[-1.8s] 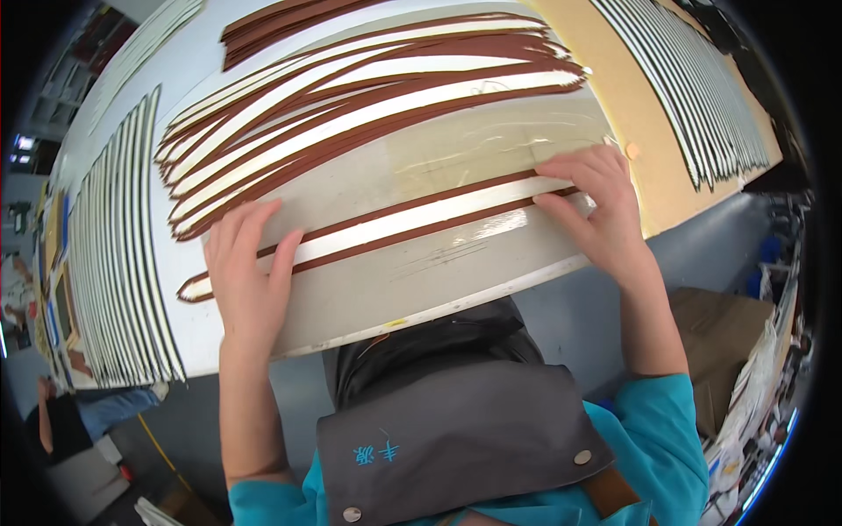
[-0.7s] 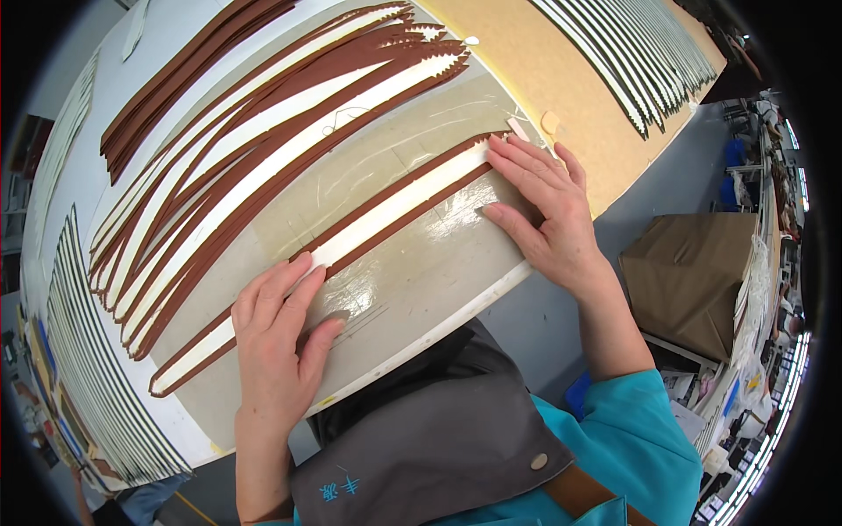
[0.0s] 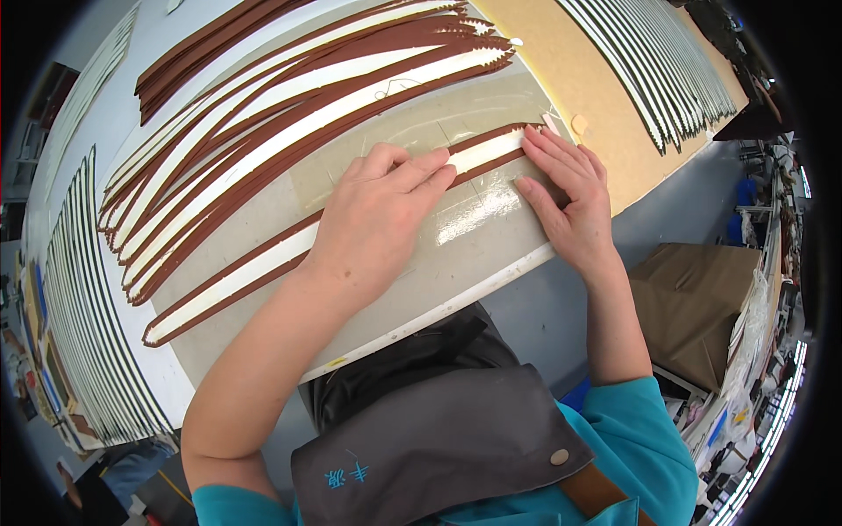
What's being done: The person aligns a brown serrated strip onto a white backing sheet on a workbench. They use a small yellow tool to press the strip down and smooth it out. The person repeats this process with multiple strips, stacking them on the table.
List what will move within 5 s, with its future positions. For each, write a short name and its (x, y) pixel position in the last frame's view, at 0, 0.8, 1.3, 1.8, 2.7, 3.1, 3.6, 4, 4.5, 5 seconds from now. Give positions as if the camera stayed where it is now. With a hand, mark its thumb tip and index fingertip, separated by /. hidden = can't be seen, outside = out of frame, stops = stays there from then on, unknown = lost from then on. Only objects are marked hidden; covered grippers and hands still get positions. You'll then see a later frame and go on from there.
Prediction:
brown leather strap with white backing: (309, 238) (341, 201) (304, 234) (314, 231) (259, 258) (266, 255) (273, 256) (257, 269) (254, 268) (255, 254)
left hand: (410, 204)/(446, 173) (412, 191)/(439, 169) (415, 195)/(445, 168) (419, 195)/(448, 174) (434, 195)/(419, 140) (394, 207)/(402, 182) (391, 212)/(404, 190) (364, 241)/(380, 199) (366, 237)/(370, 202) (369, 215)/(377, 185)
right hand: (520, 183)/(524, 143) (497, 160)/(508, 121) (481, 144)/(483, 115) (483, 142)/(479, 124) (485, 179)/(454, 159) (491, 195)/(453, 167) (458, 213)/(436, 172) (456, 219)/(434, 171) (462, 175)/(450, 136) (462, 183)/(456, 155)

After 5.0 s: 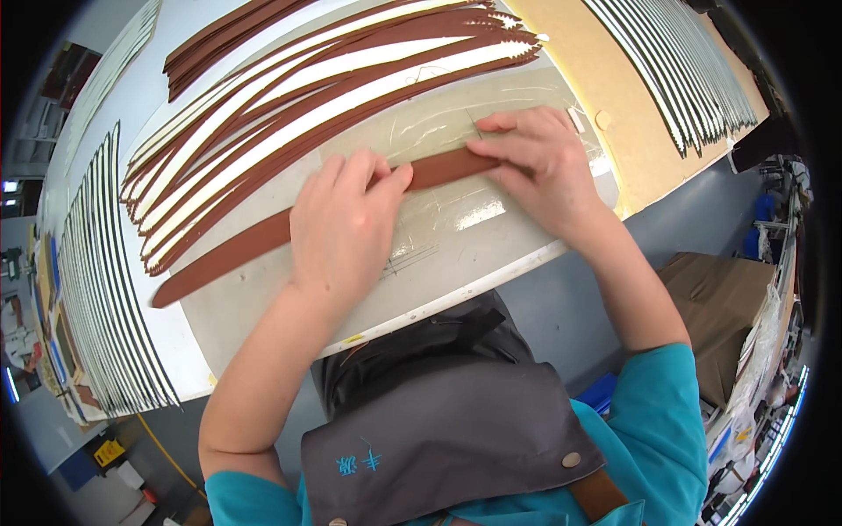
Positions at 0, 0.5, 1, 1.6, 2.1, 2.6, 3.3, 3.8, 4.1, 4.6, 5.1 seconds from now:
brown leather strap with white backing: (279, 229) (279, 233) (284, 239) (287, 240) (285, 242) (280, 245) (277, 247) (280, 244) (281, 242) (277, 247) (269, 251)
left hand: (394, 196)/(403, 167) (391, 206)/(402, 172) (395, 210)/(408, 180) (377, 241)/(396, 201) (379, 245)/(396, 200) (373, 245)/(391, 203) (369, 244)/(385, 203) (377, 236)/(389, 199) (382, 234)/(391, 197) (374, 239)/(384, 201) (365, 247)/(379, 202)
right hand: (486, 170)/(482, 142) (486, 174)/(477, 153) (490, 177)/(474, 152) (494, 188)/(481, 155) (496, 188)/(483, 156) (492, 189)/(481, 158) (481, 197)/(480, 151) (492, 185)/(483, 139) (495, 185)/(486, 138) (487, 212)/(480, 169) (552, 144)/(554, 112)

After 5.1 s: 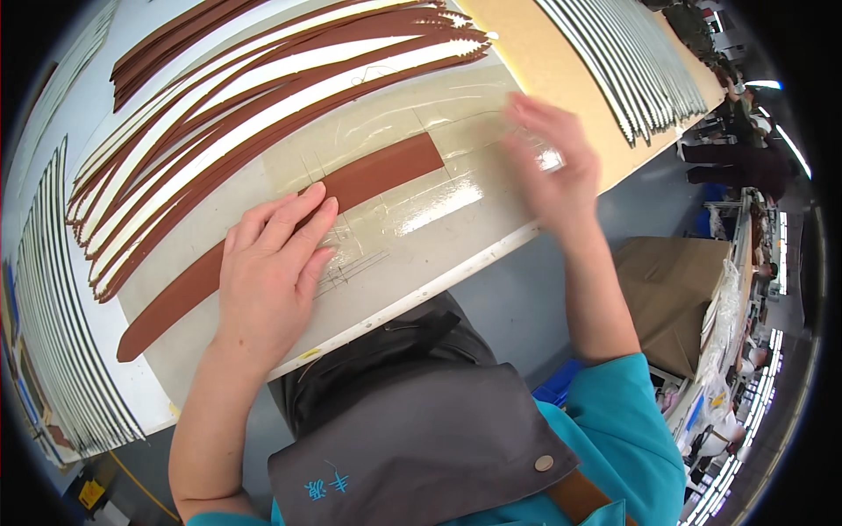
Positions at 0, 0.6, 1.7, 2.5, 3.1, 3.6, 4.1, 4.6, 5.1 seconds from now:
brown leather strap with white backing: (217, 264) (233, 252) (235, 253) (231, 256) (235, 255) (234, 257) (232, 258) (238, 241) (340, 154)
small yellow chalk-like tool: (544, 107) (534, 97) (341, 155) (363, 193) (348, 155) (351, 155) (362, 143) (463, 108) (540, 92)
left hand: (315, 255)/(328, 207) (338, 243)/(342, 197) (342, 239)/(345, 201) (342, 240)/(342, 201) (344, 241)/(345, 203) (339, 242)/(342, 203) (340, 242)/(341, 203) (368, 190)/(348, 172) outside
right hand: (505, 141)/(507, 109) (517, 105)/(526, 93) (348, 148)/(362, 140) (367, 187)/(377, 177) (353, 153)/(361, 142) (354, 153)/(361, 147) (376, 131)/(384, 123) (561, 89)/(563, 79) (469, 177)/(449, 92)

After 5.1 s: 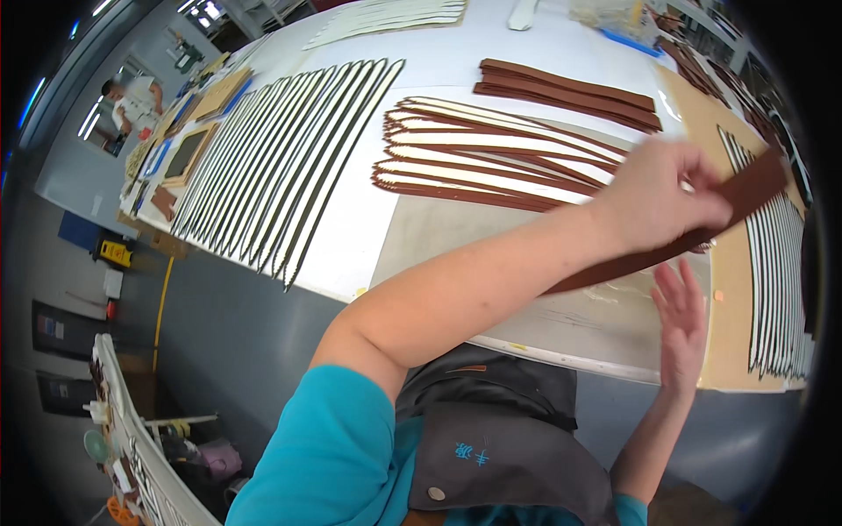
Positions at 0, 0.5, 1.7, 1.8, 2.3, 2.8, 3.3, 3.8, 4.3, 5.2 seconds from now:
brown leather strap with white backing: (645, 256) (543, 257) (636, 287) (635, 288) (546, 266) (555, 267) (551, 269) (538, 260) (527, 251) (507, 244)
left hand: (717, 219)/(708, 195) (385, 188)/(383, 164) (607, 306)/(628, 289) (614, 295)/(631, 285) (611, 293)/(642, 290) (619, 294)/(645, 291) (639, 298)/(654, 286) (641, 283)/(650, 275) (617, 282)/(636, 279) (612, 289)/(628, 285)
right hand: (667, 315)/(680, 263) (626, 297)/(638, 257) (674, 328)/(690, 306) (675, 327)/(690, 306) (679, 325)/(695, 303) (668, 299)/(681, 283) (666, 295)/(668, 291) (648, 308)/(655, 288) (630, 320)/(652, 290) (627, 324)/(650, 294)

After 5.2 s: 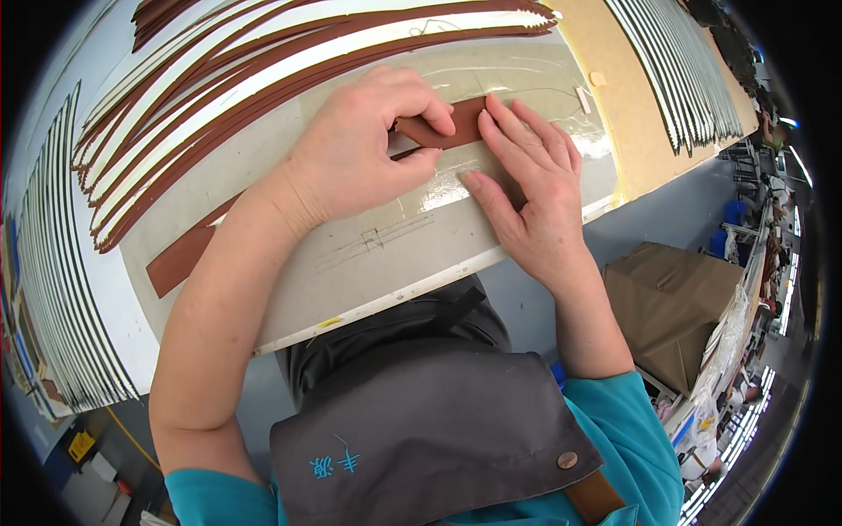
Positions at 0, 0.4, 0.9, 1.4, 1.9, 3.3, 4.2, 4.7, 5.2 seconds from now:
brown leather strap with white backing: (232, 208) (233, 205) (254, 204) (267, 195) (250, 207) (257, 193) (271, 186) (265, 194) (260, 197)
left hand: (416, 150)/(437, 130) (411, 152)/(436, 135) (398, 156)/(411, 118) (401, 157)/(418, 128) (379, 181)/(393, 136) (373, 171)/(395, 148) (368, 193)/(398, 149) (374, 198)/(395, 150) (372, 201)/(392, 152)
right hand: (471, 178)/(484, 121) (476, 178)/(477, 113) (471, 171)/(472, 111) (462, 179)/(450, 122) (485, 157)/(470, 104) (489, 176)/(488, 126) (493, 162)/(487, 124) (500, 155)/(491, 123) (500, 157)/(491, 123)

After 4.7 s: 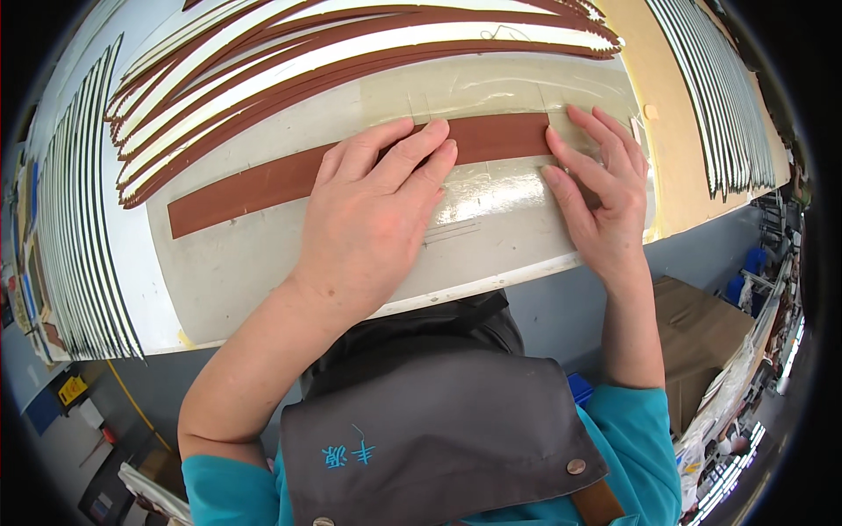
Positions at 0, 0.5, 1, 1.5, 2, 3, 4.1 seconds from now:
small yellow chalk-like tool: (650, 112) (650, 112) (650, 112) (650, 112) (650, 112) (655, 116) (462, 109)
left hand: (422, 195)/(452, 150) (419, 197)/(448, 152) (412, 195)/(440, 154) (412, 193)/(439, 151) (410, 209)/(432, 161) (423, 214)/(438, 162) (438, 206)/(443, 157)
right hand: (550, 172)/(547, 139) (550, 174)/(547, 139) (543, 175)/(544, 139) (536, 182)/(536, 135) (541, 172)/(537, 127) (649, 117)/(655, 110) (456, 102)/(470, 98)

